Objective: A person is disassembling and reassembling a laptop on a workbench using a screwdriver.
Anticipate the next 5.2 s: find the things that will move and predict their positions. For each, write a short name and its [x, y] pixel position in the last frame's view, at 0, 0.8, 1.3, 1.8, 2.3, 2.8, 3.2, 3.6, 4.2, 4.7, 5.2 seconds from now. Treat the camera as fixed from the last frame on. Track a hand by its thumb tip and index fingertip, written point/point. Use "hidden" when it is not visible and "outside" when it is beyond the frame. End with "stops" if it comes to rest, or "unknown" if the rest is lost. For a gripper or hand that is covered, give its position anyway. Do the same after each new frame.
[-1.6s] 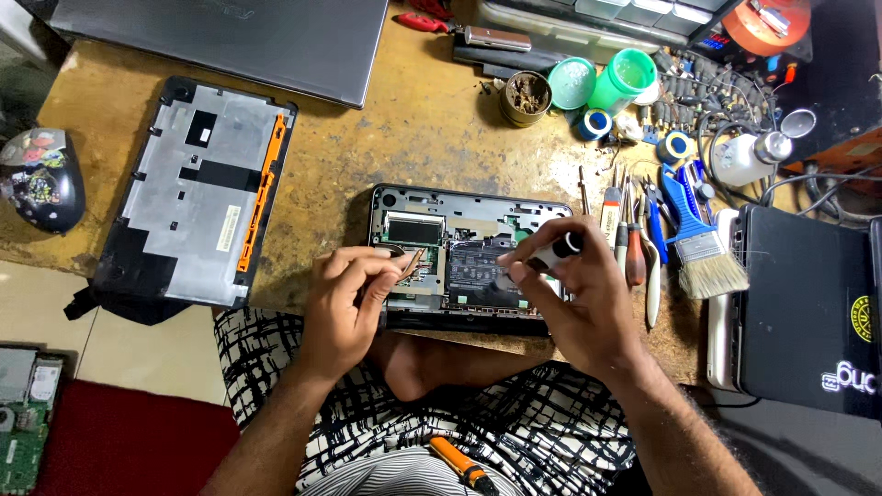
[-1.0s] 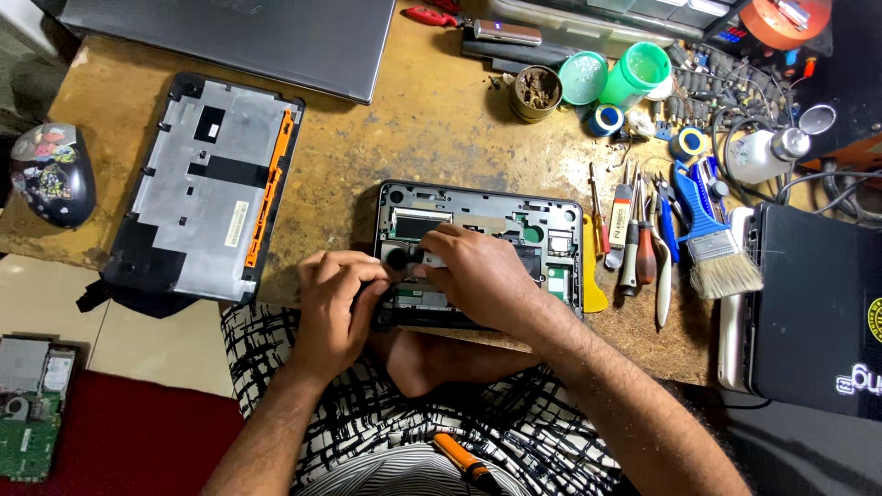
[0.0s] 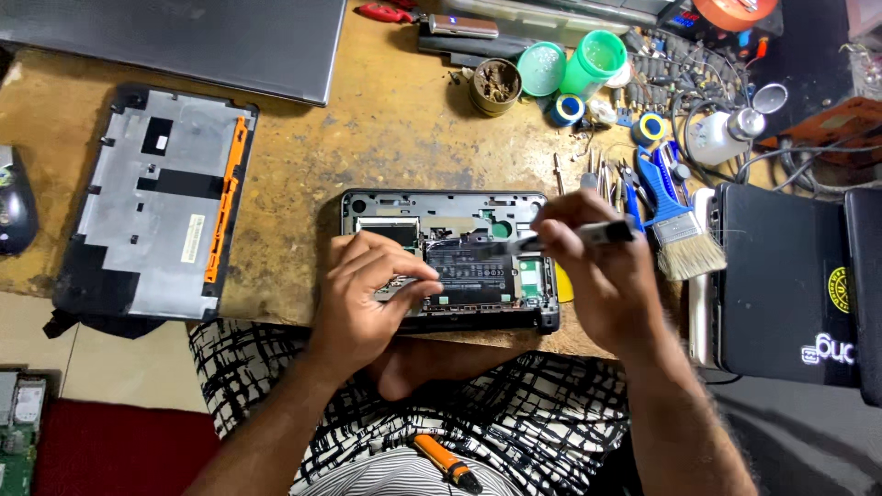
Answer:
black and silver screwdriver: [558, 240] [628, 259] [593, 235] [559, 240] hidden hidden hidden hidden hidden [580, 217] [506, 148]
left hand: [440, 285]/[433, 280] [518, 267]/[512, 263] [506, 268]/[535, 248] [500, 268]/[529, 248] [548, 256]/[538, 239] [547, 261]/[533, 248] [545, 280]/[526, 241] [430, 259]/[433, 233] [381, 269]/[381, 246] [350, 264]/[380, 248] [347, 257]/[372, 245]
right hand: [545, 227]/[531, 226] [620, 269]/[632, 250] [580, 249]/[605, 216] [555, 255]/[550, 230] [547, 242]/[533, 210] [543, 256]/[512, 221] [532, 251]/[545, 243] [525, 260]/[531, 236] [533, 250]/[536, 236] [573, 221]/[573, 214] [513, 158]/[517, 143]

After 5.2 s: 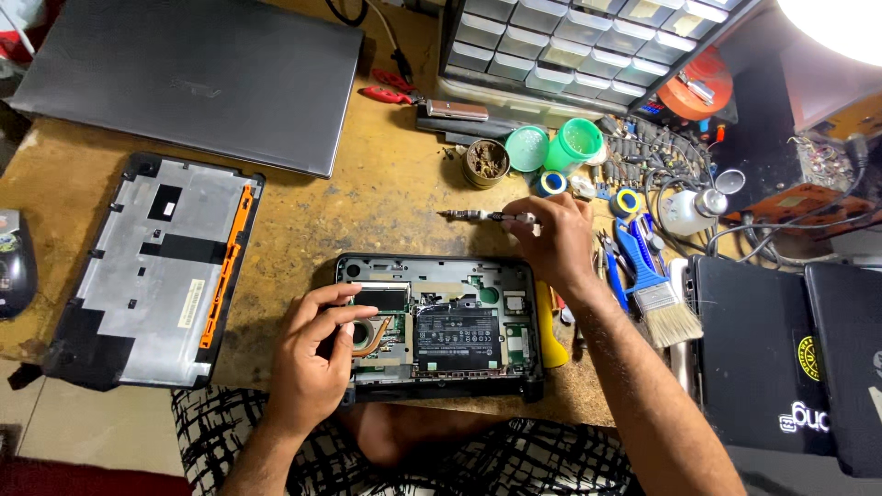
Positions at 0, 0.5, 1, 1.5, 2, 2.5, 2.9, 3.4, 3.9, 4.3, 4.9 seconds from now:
small laptop with white lid: [438, 328] [440, 332] [440, 332] [440, 332] [440, 332] [440, 332] [443, 328] [436, 338] [413, 366] [402, 375] [467, 371]
black laptop bottom cover: [158, 270] [158, 270] [157, 268] [431, 340] [476, 324] [449, 313] [438, 336] [442, 336] [416, 367] [406, 371] [516, 375]
left hand: [347, 323]/[372, 312] [269, 375]/[244, 335] [150, 385]/[176, 371] [270, 332]/[274, 304] [368, 246]/[373, 233] [374, 232]/[381, 225] [387, 263]/[379, 243] [442, 301]/[406, 284] [416, 319]/[394, 316] [410, 308]/[392, 342] [404, 353]/[392, 387]
right hand: [503, 226]/[507, 212] [507, 243]/[511, 220] [527, 304]/[532, 280] [547, 375]/[585, 312] [568, 372]/[651, 332] [539, 380]/[589, 327] [460, 449]/[467, 428] [460, 410]/[453, 404] [431, 402]/[439, 300] [433, 422]/[415, 307] [557, 395]/[560, 346]

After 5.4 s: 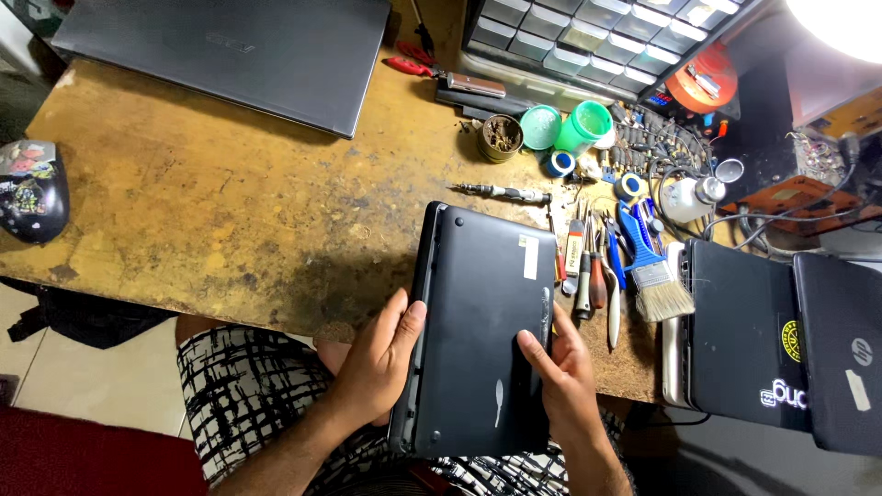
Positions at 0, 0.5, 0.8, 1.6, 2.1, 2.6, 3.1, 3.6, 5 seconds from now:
small laptop with white lid: [473, 331] [477, 333] [475, 333] [530, 323] [528, 309] [513, 303] [464, 292] [453, 276] [760, 335]
black laptop bottom cover: [487, 333] [486, 337] [482, 335] [520, 336] [526, 337] [490, 323] [465, 314] [463, 311] hidden
left hand: [417, 309]/[407, 289] [423, 309]/[407, 341] [428, 314]/[416, 342] [455, 363]/[468, 308] [467, 308]/[456, 274] [440, 380]/[427, 252] [349, 310]/[334, 265] [340, 275]/[338, 246] [725, 235]/[723, 214]
right hand: [522, 332]/[533, 288] [522, 337]/[536, 292] [517, 333]/[527, 290] [609, 292]/[646, 225] [560, 345]/[641, 253] [467, 338]/[480, 260] [563, 325]/[605, 278] [611, 325]/[620, 284] [781, 416]/[797, 401]

